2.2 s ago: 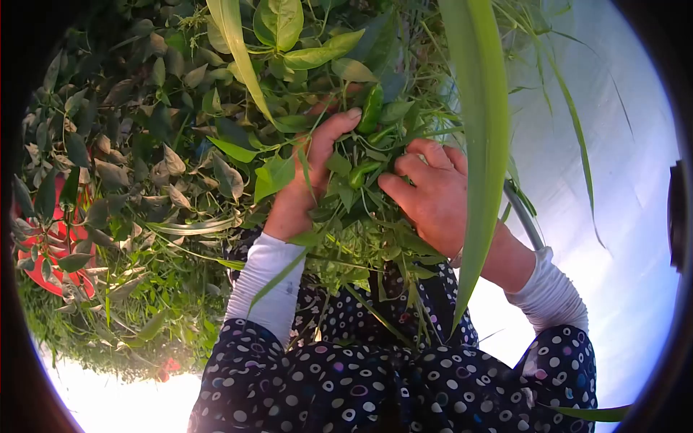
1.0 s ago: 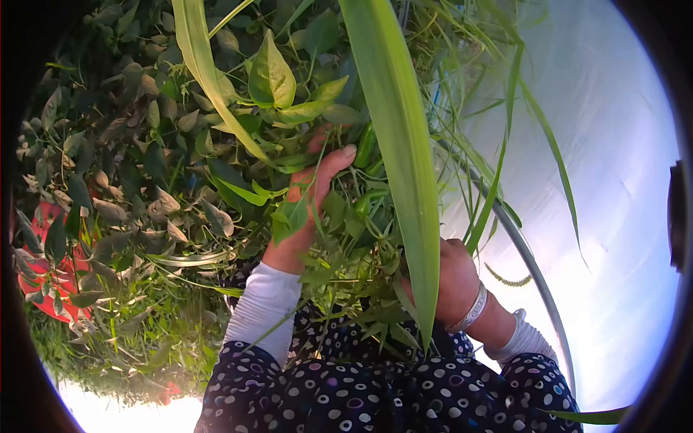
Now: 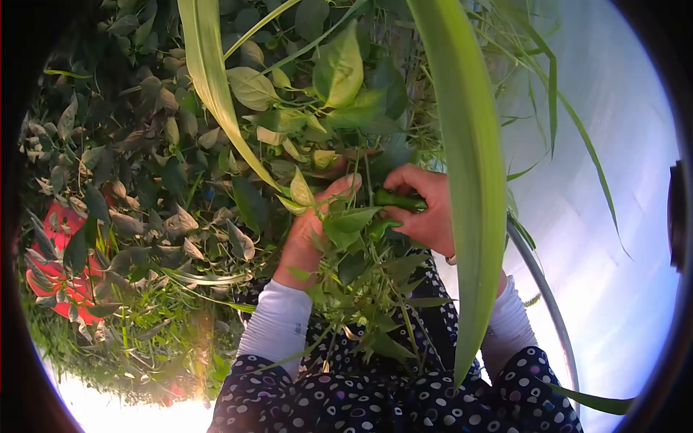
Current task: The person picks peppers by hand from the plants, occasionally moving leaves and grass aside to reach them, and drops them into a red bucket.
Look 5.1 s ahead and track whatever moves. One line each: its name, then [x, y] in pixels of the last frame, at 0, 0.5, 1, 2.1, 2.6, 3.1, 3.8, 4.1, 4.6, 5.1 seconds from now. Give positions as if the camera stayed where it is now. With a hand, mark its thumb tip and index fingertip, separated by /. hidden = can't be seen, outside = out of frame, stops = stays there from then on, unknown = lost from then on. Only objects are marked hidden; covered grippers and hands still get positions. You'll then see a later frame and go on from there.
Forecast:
handful of green peppers: [400, 200] [371, 228] [399, 264] [413, 78] [399, 60] [429, 118] [363, 135] [391, 147] [433, 168] [463, 273]
leafy pepper plant: [349, 216] [340, 222] [398, 171] [345, 174] [345, 181] [346, 186] [332, 184] [342, 180] [328, 185] outside
left hand: [347, 170]/[361, 156] [329, 193]/[339, 171] [323, 181]/[351, 152] [306, 195]/[327, 164] [300, 196]/[327, 168] [297, 198]/[328, 172] [297, 193]/[325, 159] [307, 195]/[323, 164] [312, 178]/[330, 160] [291, 225]/[320, 172]
right hand: [387, 210]/[398, 185] [376, 239]/[373, 213] [377, 269]/[371, 247] [387, 51]/[393, 51] [397, 32]/[385, 36] [419, 94]/[399, 70] [356, 146]/[346, 123] [385, 167]/[376, 146] [435, 186]/[424, 166] [516, 273]/[491, 248]

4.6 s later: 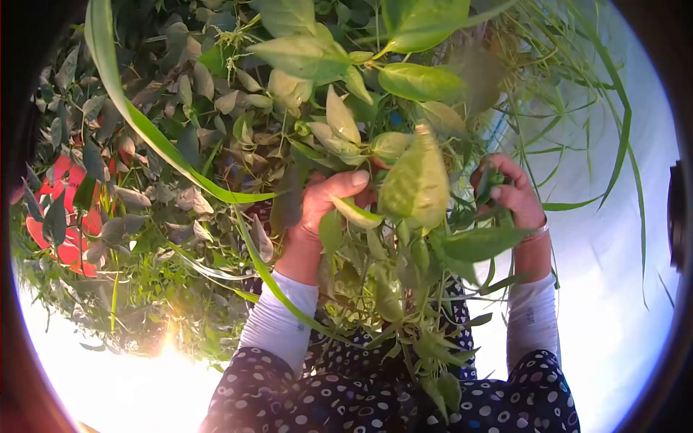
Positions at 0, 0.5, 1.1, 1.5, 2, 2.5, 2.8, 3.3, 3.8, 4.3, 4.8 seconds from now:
handful of green peppers: [489, 182] [502, 301] outside outside outside [141, 414] [72, 349] hidden hidden hidden hidden
leafy pepper plant: hidden [119, 184] [119, 184] [119, 184] [119, 184] [119, 184] [119, 184] [119, 184] [171, 204] [162, 206] [165, 214]
left hand: [353, 169]/[376, 149] [327, 243]/[370, 169] [356, 183]/[386, 182] [400, 263]/[410, 253] outside [141, 425]/[120, 390] [80, 362]/[61, 339] [87, 249]/[86, 226] [148, 223]/[152, 203] [134, 227]/[136, 204] [128, 225]/[130, 204]
right hand: [485, 200]/[477, 175] [546, 316]/[530, 283] outside outside outside outside/[116, 420] unknown

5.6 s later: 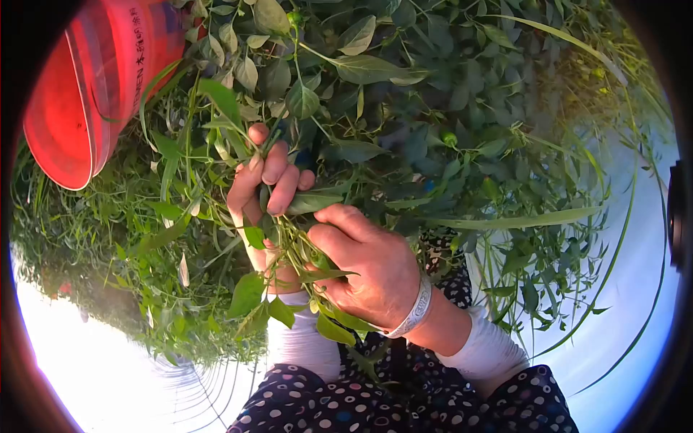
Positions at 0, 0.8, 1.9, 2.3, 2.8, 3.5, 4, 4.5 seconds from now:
handful of green peppers: [323, 263] [356, 25] [323, 153] [337, 54] hidden hidden hidden hidden
leafy pepper plant: [271, 184] [244, 162] [243, 167] [237, 174] [231, 182] [237, 162] [242, 163] [244, 165]
left hand: [254, 161]/[257, 131] [203, 169]/[215, 158] [226, 160]/[245, 144] [237, 167]/[250, 154] [248, 186]/[254, 170] [218, 165]/[227, 151] [221, 167]/[231, 153] [222, 167]/[232, 155]
right hand: [320, 274]/[320, 245] [332, 6]/outside [321, 157]/[306, 110] [318, 28]/[315, 35] [220, 98]/[214, 83] [359, 234]/[350, 214] [362, 144]/[359, 132] [337, 159]/[326, 146]

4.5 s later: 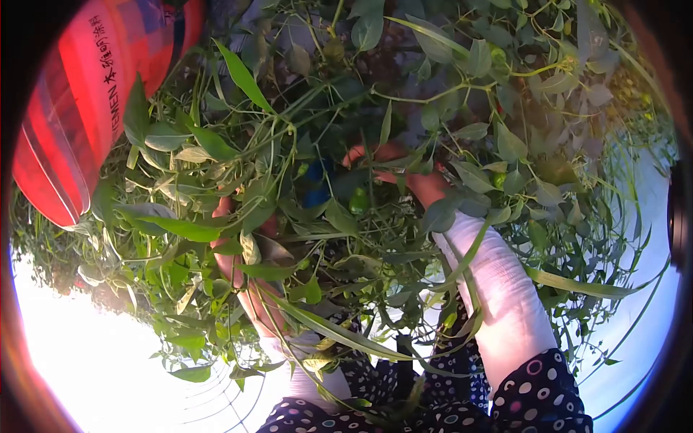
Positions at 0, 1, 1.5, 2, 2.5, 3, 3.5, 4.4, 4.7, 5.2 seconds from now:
leafy pepper plant: [249, 189] [243, 180] [241, 165] [221, 201] [223, 193] [227, 187] [208, 194] [201, 200] [211, 235] [202, 286]
pepper plant with a red pepper: hidden outside outside outside outside outside outside outside [305, 86] [323, 165]
left hand: [222, 201]/[233, 185] [221, 201]/[233, 188] [226, 202]/[239, 183] [235, 204]/[244, 183] [237, 206]/[249, 184] [257, 207]/[267, 189] [237, 204]/[254, 187] [227, 210]/[240, 195] [238, 235]/[250, 217] [267, 255]/[276, 240]
right hand: [360, 172]/[347, 156] [454, 219]/[458, 194] unknown

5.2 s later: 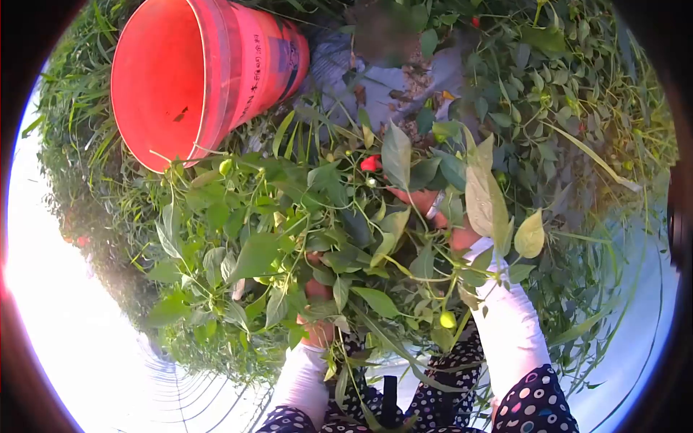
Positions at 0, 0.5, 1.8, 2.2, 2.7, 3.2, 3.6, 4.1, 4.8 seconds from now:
handful of green peppers: hidden hidden hidden [386, 141] [427, 150] hidden hidden hidden [556, 298]
leafy pepper plant: [260, 265] [258, 241] stops
pepper plant with a red pepper: [379, 206] [376, 210] [369, 215] [375, 220] [383, 218] [382, 213] [391, 214] [391, 220] [396, 217]
left hand: [319, 260]/[328, 253] [462, 296]/[474, 236] [385, 250]/[377, 233] [385, 246]/[379, 231] [391, 238]/[385, 228] [381, 226]/[376, 220] [390, 226]/[385, 217] [389, 226]/[387, 219] [394, 220]/[391, 213]
right hand: [387, 192]/[381, 168] [390, 189]/[386, 163] [376, 150]/[377, 134] [375, 154]/[377, 147] [407, 161]/[408, 157] [537, 224]/[535, 220] [525, 251]/[522, 242] [528, 249]/[531, 238] [561, 303]/[558, 280]

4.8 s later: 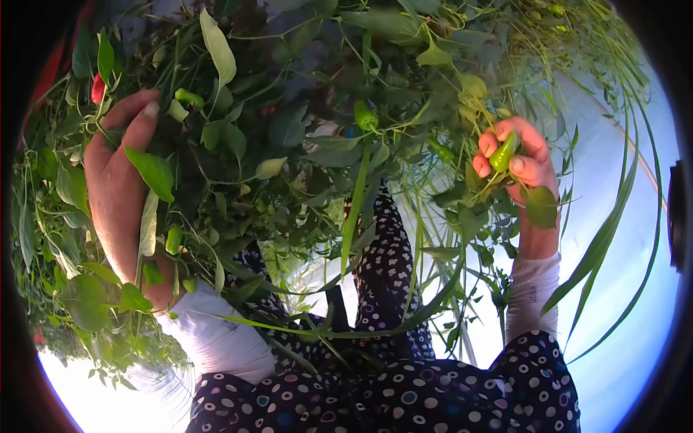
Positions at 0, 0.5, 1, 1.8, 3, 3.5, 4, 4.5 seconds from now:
handful of green peppers: [504, 153] [566, 130] [520, 189] hidden hidden hidden [430, 299] hidden
pepper plant with a red pepper: [157, 97] [157, 91] [157, 92] [156, 90] [161, 90] [159, 81] [134, 92] [127, 98]
left hand: [151, 103]/[155, 95] [149, 98]/[154, 91] [144, 96]/[154, 91] [146, 93]/[155, 88] [151, 93]/[156, 87] [155, 89]/[155, 86] [148, 107]/[145, 96] [134, 114]/[138, 103]
right hand: [515, 160]/[498, 124] [562, 136]/[568, 119] [558, 213]/[552, 190] [389, 161]/[390, 148] [434, 202]/[408, 174] [432, 232]/[405, 217] [470, 272]/[424, 268] unknown

